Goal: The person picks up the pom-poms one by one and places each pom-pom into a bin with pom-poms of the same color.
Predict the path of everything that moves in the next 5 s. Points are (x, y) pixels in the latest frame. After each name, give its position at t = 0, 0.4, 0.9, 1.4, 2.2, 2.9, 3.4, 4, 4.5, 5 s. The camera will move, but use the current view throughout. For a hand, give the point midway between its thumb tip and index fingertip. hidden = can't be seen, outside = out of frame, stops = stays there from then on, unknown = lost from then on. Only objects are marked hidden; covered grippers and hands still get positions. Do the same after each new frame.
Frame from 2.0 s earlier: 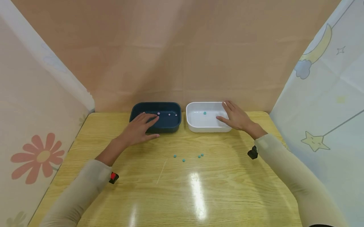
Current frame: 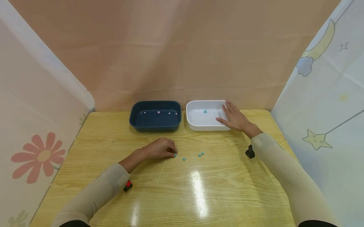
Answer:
small turquoise pom-pom: (176, 154) (176, 155) (178, 152) (181, 145) (187, 124) (189, 113) (191, 111) (202, 110) stops
left hand: (178, 157) (178, 158) (180, 154) (183, 146) (190, 125) (193, 114) (194, 111) (192, 109) (190, 110) (189, 119)

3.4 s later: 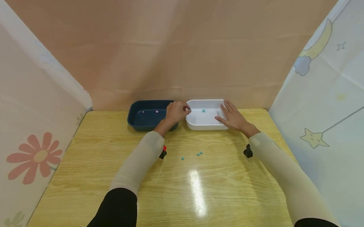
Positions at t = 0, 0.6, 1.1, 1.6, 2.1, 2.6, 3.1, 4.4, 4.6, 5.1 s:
small turquoise pom-pom: (189, 110) (201, 110) stops
left hand: (193, 110) (191, 108) (188, 110) (188, 119) (188, 135) (185, 150) (184, 158) (185, 161) (185, 161) (186, 158)

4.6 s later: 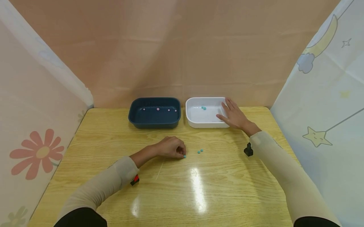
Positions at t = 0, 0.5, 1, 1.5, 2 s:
small turquoise pom-pom: (184, 156) (185, 155) (187, 142) (189, 128) (190, 116)
left hand: (186, 159) (186, 156) (188, 143) (189, 129) (192, 117)

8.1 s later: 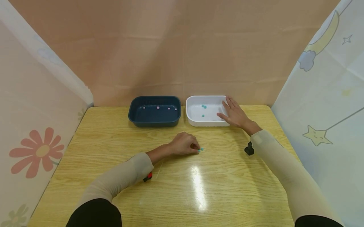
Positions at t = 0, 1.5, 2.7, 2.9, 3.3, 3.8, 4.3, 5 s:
small turquoise pom-pom: (200, 150) (197, 141) (197, 118) (197, 114) (195, 109) (202, 108) stops
left hand: (202, 153) (200, 143) (199, 119) (199, 115) (198, 110) (198, 104) (196, 103) (194, 102)

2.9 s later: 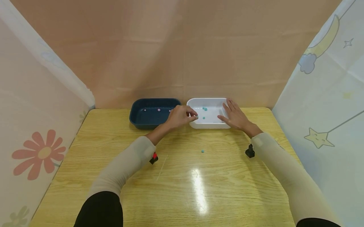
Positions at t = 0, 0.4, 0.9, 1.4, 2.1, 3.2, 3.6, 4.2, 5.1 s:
small turquoise pom-pom: (197, 117) (196, 112) (203, 111) stops
left hand: (200, 117) (199, 112) (199, 106) (197, 105) (195, 104) (196, 108) (196, 111) (198, 119) (202, 140)

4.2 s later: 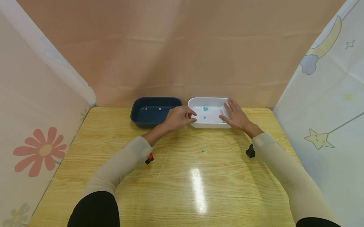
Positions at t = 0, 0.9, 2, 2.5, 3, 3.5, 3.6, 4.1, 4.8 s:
small turquoise pom-pom: (203, 151) (203, 151) (204, 150) (204, 151) (204, 150) (203, 144) (203, 142) (201, 133) (200, 123)
left hand: (199, 118) (203, 139) (206, 153) (206, 154) (206, 152) (206, 145) (205, 144) (205, 134) (203, 123)

